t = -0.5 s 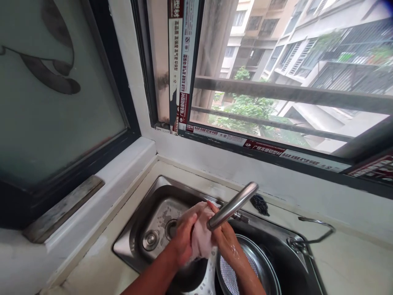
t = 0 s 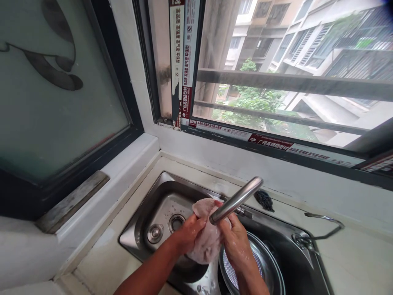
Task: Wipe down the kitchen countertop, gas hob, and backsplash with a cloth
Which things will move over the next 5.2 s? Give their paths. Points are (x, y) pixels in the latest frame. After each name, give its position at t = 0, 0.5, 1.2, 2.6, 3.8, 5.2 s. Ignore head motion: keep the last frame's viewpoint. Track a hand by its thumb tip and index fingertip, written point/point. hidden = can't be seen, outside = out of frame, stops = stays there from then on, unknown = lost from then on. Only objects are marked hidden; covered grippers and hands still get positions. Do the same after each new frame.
pale pink cloth: (206, 234) (202, 228) (210, 227) (198, 206) (191, 207) (193, 205)
left hand: (208, 218)/(214, 213) (205, 217)/(202, 214) (218, 236)/(212, 217) (195, 199)/(195, 195) (184, 182)/(188, 191) (190, 191)/(196, 190)
right hand: (217, 216)/(215, 204) (218, 221)/(210, 216) (217, 219)/(212, 221) (197, 202)/(195, 202) (186, 182)/(183, 190) (192, 190)/(192, 195)

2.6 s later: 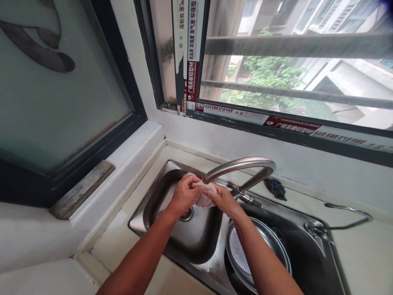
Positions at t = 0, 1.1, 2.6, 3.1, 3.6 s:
pale pink cloth: (204, 195) (197, 195) (199, 193) (195, 194) (195, 191)
left hand: (202, 188)/(202, 184) (190, 171)/(194, 180) (196, 179)/(202, 179) unknown
right hand: (204, 191)/(202, 191) (192, 171)/(189, 178) (198, 179)/(198, 183) (194, 181)/(195, 186) (191, 174)/(189, 177)

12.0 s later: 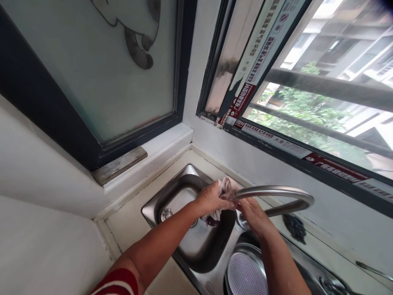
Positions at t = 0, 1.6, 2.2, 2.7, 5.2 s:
pale pink cloth: (221, 199) (217, 217) (222, 211) (224, 201) (220, 206)
left hand: (235, 209)/(225, 191) (234, 208)/(234, 210) (230, 200)/(229, 200) (232, 185)/(231, 189) (219, 194)/(212, 199)
right hand: (233, 194)/(230, 201) (241, 197)/(236, 194) (237, 198)/(234, 197) (268, 241)/(267, 240) (234, 201)/(230, 200)

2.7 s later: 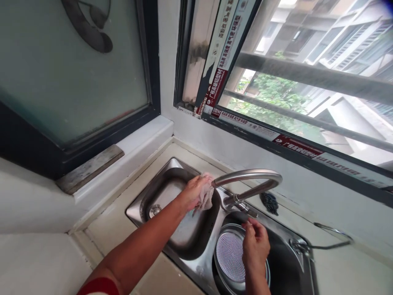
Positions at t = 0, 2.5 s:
left hand: (211, 176)/(211, 180) (201, 185)/(196, 191)
right hand: (246, 222)/(246, 220) (216, 190)/(212, 189)

